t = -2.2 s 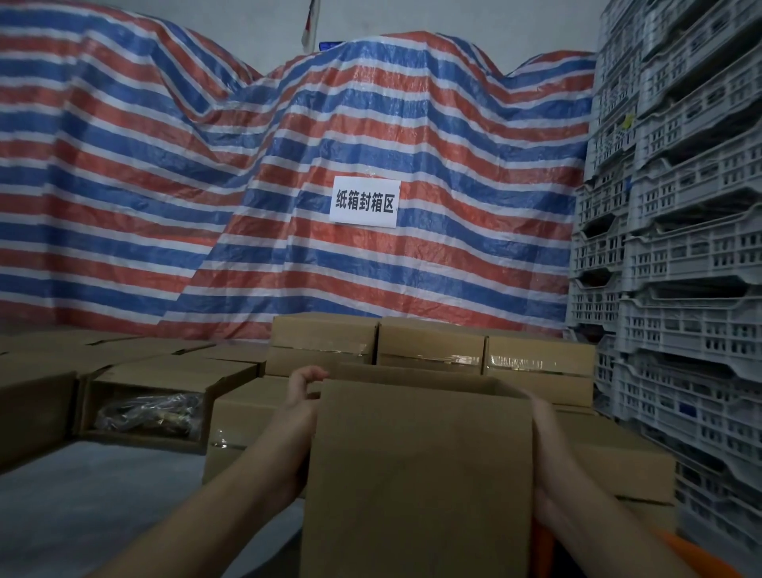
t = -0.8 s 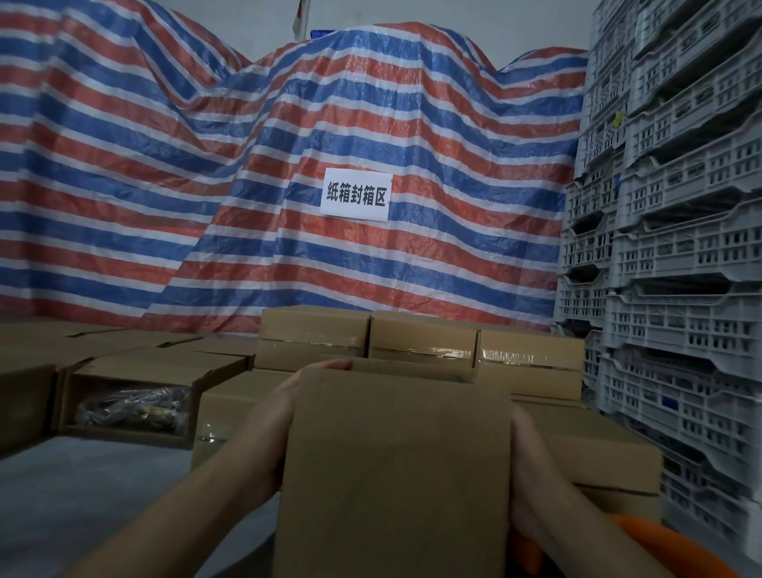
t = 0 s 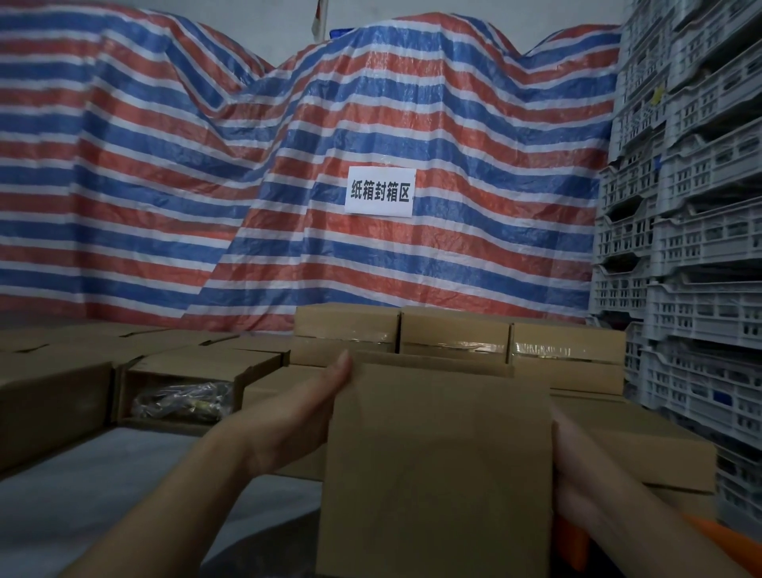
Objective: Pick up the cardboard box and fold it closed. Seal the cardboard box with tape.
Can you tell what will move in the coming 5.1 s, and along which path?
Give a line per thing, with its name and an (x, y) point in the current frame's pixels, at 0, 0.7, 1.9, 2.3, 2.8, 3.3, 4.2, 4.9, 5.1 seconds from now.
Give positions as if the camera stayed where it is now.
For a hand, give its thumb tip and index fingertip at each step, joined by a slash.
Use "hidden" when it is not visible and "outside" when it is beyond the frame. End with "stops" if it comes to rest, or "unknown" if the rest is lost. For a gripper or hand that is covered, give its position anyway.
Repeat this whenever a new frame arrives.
brown cardboard box: (438, 468) (430, 482) (425, 487) (426, 487) (418, 502) (415, 500) (427, 504) stops
orange and blue tape dispenser: (685, 543) (685, 543) (685, 543) (685, 543) (685, 543) (685, 543) (660, 432) (462, 350) (457, 351)
left hand: (357, 351)/(395, 366) (368, 393)/(377, 386) (364, 387)/(363, 407) (368, 393)/(377, 401) (486, 412)/(478, 389) (480, 419)/(465, 390) (464, 374)/(456, 415) (367, 300)/(421, 353) (370, 305)/(408, 346)
right hand: (499, 406)/(475, 394) (507, 372)/(469, 379) (479, 392)/(466, 379) (484, 416)/(464, 399) (480, 415)/(463, 401) (563, 433)/(589, 463) (653, 339)/(666, 435) (438, 289)/(433, 323) (435, 287)/(428, 321)

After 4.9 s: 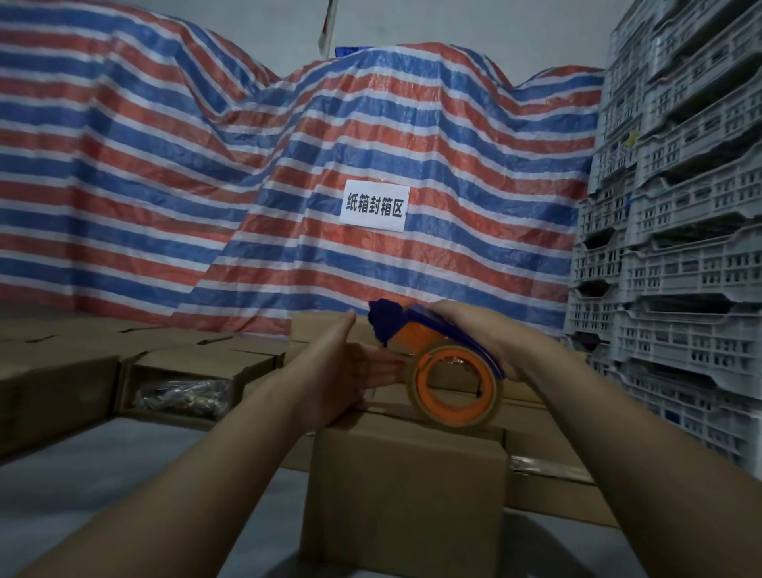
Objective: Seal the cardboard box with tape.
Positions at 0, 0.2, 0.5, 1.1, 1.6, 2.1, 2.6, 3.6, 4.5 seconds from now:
orange and blue tape dispenser: (438, 361) (435, 361) (431, 363) (446, 368) (448, 382) (436, 389) (435, 388) (525, 399) (585, 420)
left hand: (362, 314)/(404, 362) (364, 318)/(393, 355) (372, 328)/(383, 341) (341, 362)/(345, 358) (302, 368)/(302, 391) (304, 409)/(302, 422) (326, 412)/(318, 437) (344, 396)/(331, 429) (434, 441)/(408, 418)
right hand: (422, 308)/(416, 337) (420, 306)/(412, 334) (416, 305)/(409, 335) (421, 312)/(424, 342) (406, 326)/(415, 353) (386, 345)/(404, 361) (384, 345)/(400, 359) (458, 351)/(483, 373) (506, 363)/(517, 384)

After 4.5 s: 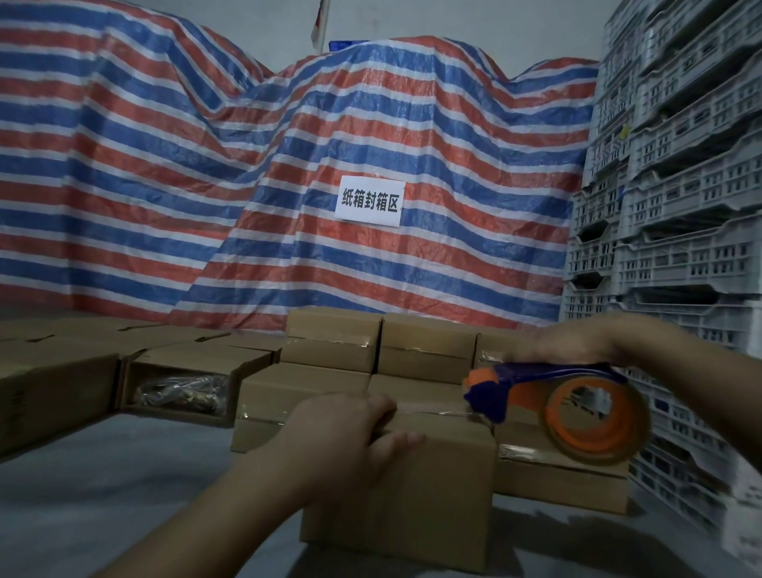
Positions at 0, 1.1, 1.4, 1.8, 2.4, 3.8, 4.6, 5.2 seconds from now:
brown cardboard box: (402, 486) (401, 478) (401, 481) (403, 479) (404, 478) (398, 468) (324, 334) (308, 350)
orange and blue tape dispenser: (562, 408) (591, 421) (588, 466) (556, 507) (596, 521) stops
left hand: (421, 430)/(397, 409) (501, 464)/(478, 404) (500, 464)/(471, 414) (501, 465)/(480, 403) (500, 465)/(482, 417) (342, 430)/(342, 401) (289, 293)/(289, 294) (266, 319)/(283, 324)
right hand: (492, 355)/(505, 375) (501, 372)/(536, 377) (522, 414)/(565, 421) (533, 469)/(534, 469) (462, 359)/(452, 348) (424, 489)/(448, 404) (363, 306)/(356, 326) (355, 316)/(358, 351)

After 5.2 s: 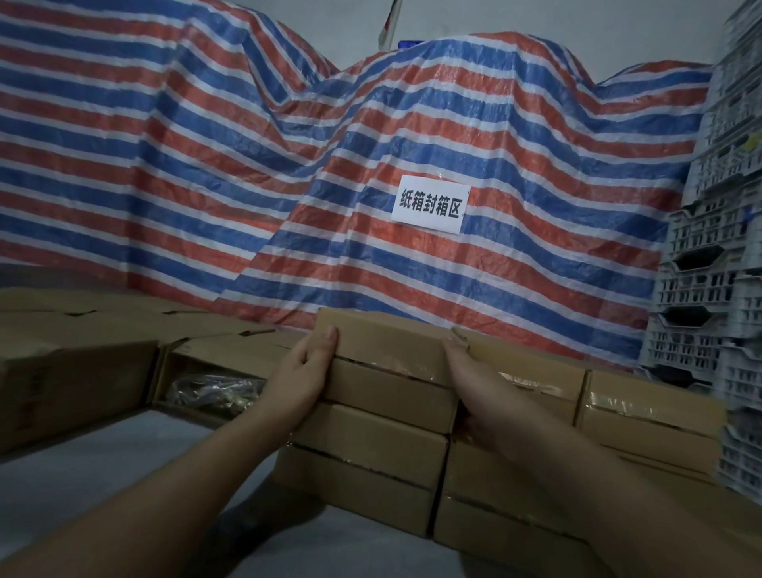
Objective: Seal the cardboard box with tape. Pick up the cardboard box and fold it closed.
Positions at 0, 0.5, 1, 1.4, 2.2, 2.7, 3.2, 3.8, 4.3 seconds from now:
brown cardboard box: (387, 369) (381, 361) (373, 360) stops
brown cardboard box: (65, 379) (65, 379) (65, 379) (44, 379) (36, 367) (217, 374) (481, 463) (493, 519) (495, 531)
left hand: (336, 321)/(354, 330) (305, 314)/(318, 336) (108, 286)/(121, 282) outside outside (135, 205)/(156, 219) (397, 248)/(457, 314) (409, 349)/(477, 392) (455, 420)/(493, 467)
right hand: (442, 330)/(434, 373) (446, 355)/(458, 330) (245, 332)/(238, 340) (50, 330)/(114, 301) (53, 334)/(46, 357) (304, 287)/(305, 295) (595, 375)/(581, 385) (619, 406)/(570, 442) (646, 438)/(590, 458)

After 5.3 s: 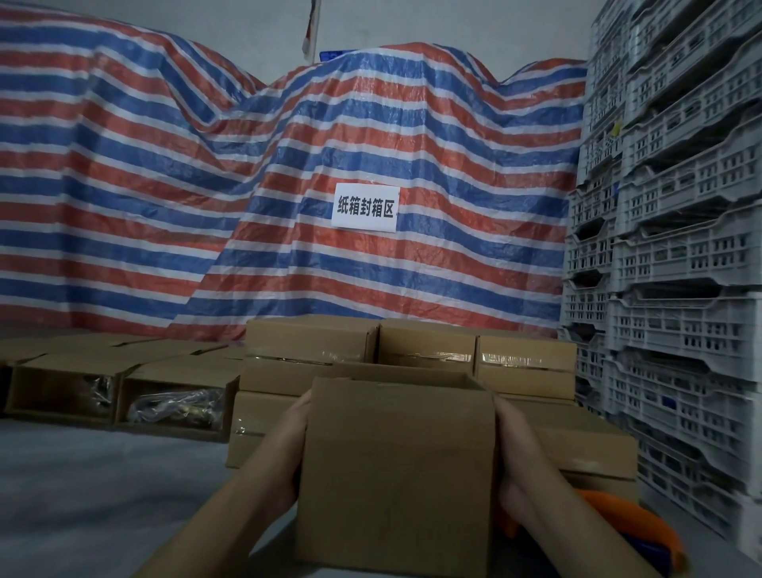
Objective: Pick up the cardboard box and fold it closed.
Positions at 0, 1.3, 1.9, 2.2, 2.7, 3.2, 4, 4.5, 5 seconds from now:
brown cardboard box: (398, 470) (399, 474) (396, 487) (396, 487) (396, 487) (395, 492) (395, 489) (395, 498) (394, 497)
left hand: (346, 402)/(362, 407) (332, 374)/(363, 392) (337, 394)/(355, 397) (338, 399)/(347, 399) (340, 394)/(338, 356) (346, 399)/(353, 401) (347, 403)/(344, 412) (454, 460)/(439, 402) (455, 456)/(434, 402)
right hand: (473, 379)/(442, 402) (455, 403)/(438, 399) (459, 402)/(443, 396) (453, 405)/(449, 394) (451, 418)/(441, 396) (449, 420)/(447, 393) (448, 419)/(438, 409) (450, 420)/(438, 411) (512, 474)/(544, 485)

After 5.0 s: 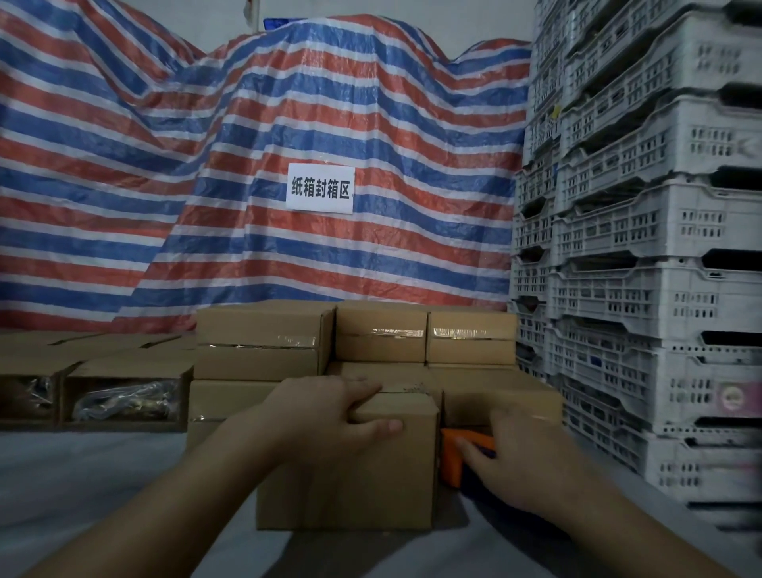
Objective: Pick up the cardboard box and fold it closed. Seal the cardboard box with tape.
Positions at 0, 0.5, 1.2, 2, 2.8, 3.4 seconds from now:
orange and blue tape dispenser: (494, 489) (487, 472) (366, 324) (352, 341) (355, 342) (381, 342)
left hand: (400, 420)/(384, 375) (371, 361)/(379, 386) (324, 318)/(352, 346) (319, 316)/(327, 331) (306, 338)/(309, 342) (277, 350)/(280, 346)
right hand: (453, 432)/(481, 438) (456, 444)/(501, 455) (372, 273)/(369, 304) (350, 283)/(356, 313) (349, 283)/(355, 312) (370, 294)/(380, 324)

